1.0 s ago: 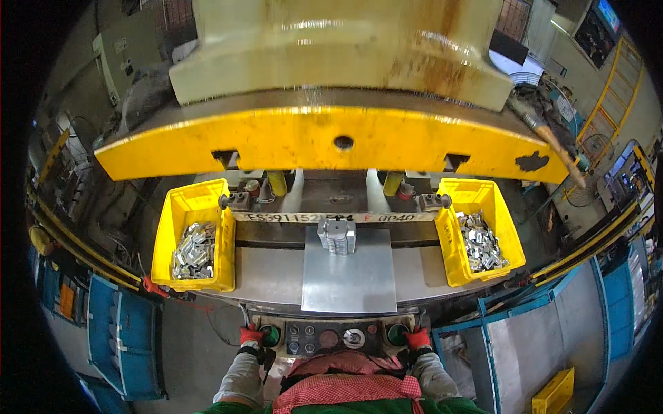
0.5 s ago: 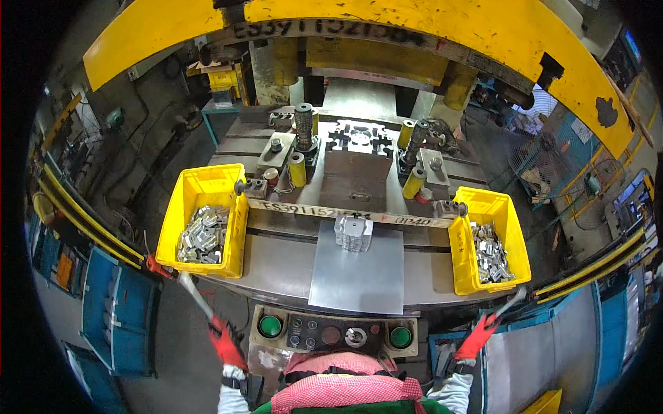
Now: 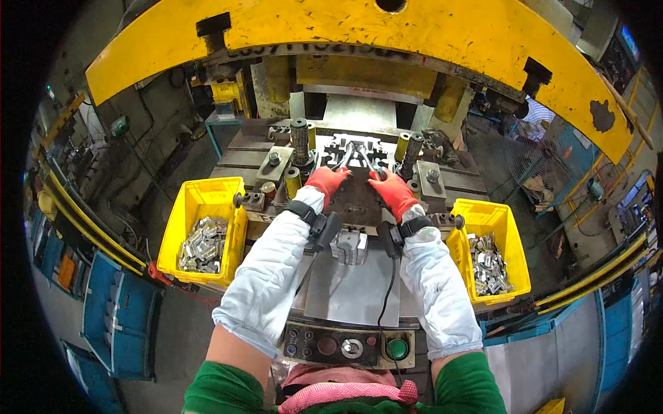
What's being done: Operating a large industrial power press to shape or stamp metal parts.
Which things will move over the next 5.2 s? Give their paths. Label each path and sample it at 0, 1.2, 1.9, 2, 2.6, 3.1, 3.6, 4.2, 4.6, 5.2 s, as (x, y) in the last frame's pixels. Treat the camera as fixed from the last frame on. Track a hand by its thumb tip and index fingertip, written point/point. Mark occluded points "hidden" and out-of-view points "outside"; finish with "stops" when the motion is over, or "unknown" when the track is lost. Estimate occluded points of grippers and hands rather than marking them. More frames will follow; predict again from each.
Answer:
metal tongs: (343, 160) (211, 278) (207, 298) (211, 320) hidden hidden hidden hidden (202, 300) (338, 160)
metal tongs: (367, 161) (371, 251) (387, 168) (452, 203) hidden hidden hidden hidden (506, 304) (365, 163)
flat metal blank: (349, 241) (353, 216) (356, 155) (356, 155) (356, 155) (356, 155) (356, 155) (356, 155) hidden hidden
left hand: (345, 172)/(333, 179) (216, 303)/(215, 300) (220, 323)/(218, 320) (228, 321)/(220, 318) (286, 273)/(280, 268) (292, 274)/(286, 269) (291, 275)/(287, 272) (277, 289)/(273, 286) (219, 321)/(213, 318) (342, 172)/(332, 177)
right hand: (370, 181)/(380, 170) (375, 281)/(384, 260) (389, 194)/(389, 187) (435, 238)/(447, 223) (399, 344)/(411, 341) (400, 342)/(411, 340) (399, 343)/(409, 340) (400, 343)/(409, 339) (479, 320)/(498, 317) (370, 179)/(379, 170)

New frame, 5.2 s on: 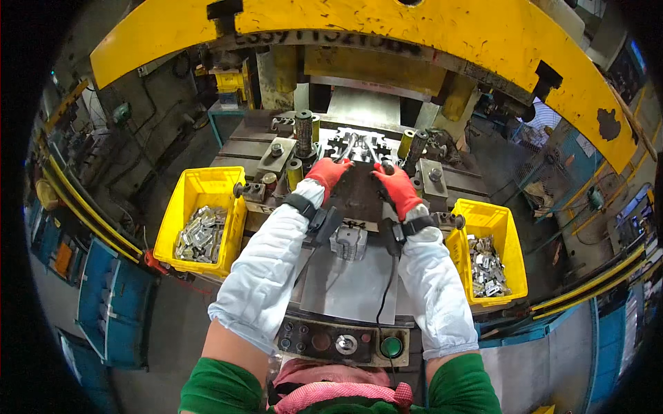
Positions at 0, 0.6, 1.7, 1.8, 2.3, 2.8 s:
metal tongs: (346, 151) (211, 263) (206, 293) (204, 303) (239, 316) (237, 314)
metal tongs: (374, 155) (469, 291) (382, 158) (390, 167) (428, 339) (415, 336)
flat metal blank: (348, 237) (348, 237) (370, 147) (357, 145) stops
left hand: (350, 163)/(338, 168) (212, 287)/(207, 285) (215, 320)/(213, 317) (220, 324)/(218, 322) (260, 326)/(250, 328) (259, 328)/(242, 326)
right hand: (378, 173)/(388, 164) (454, 309)/(468, 298) (385, 178)/(387, 173) (397, 190)/(403, 179) (420, 351)/(437, 348) (396, 349)/(422, 345)

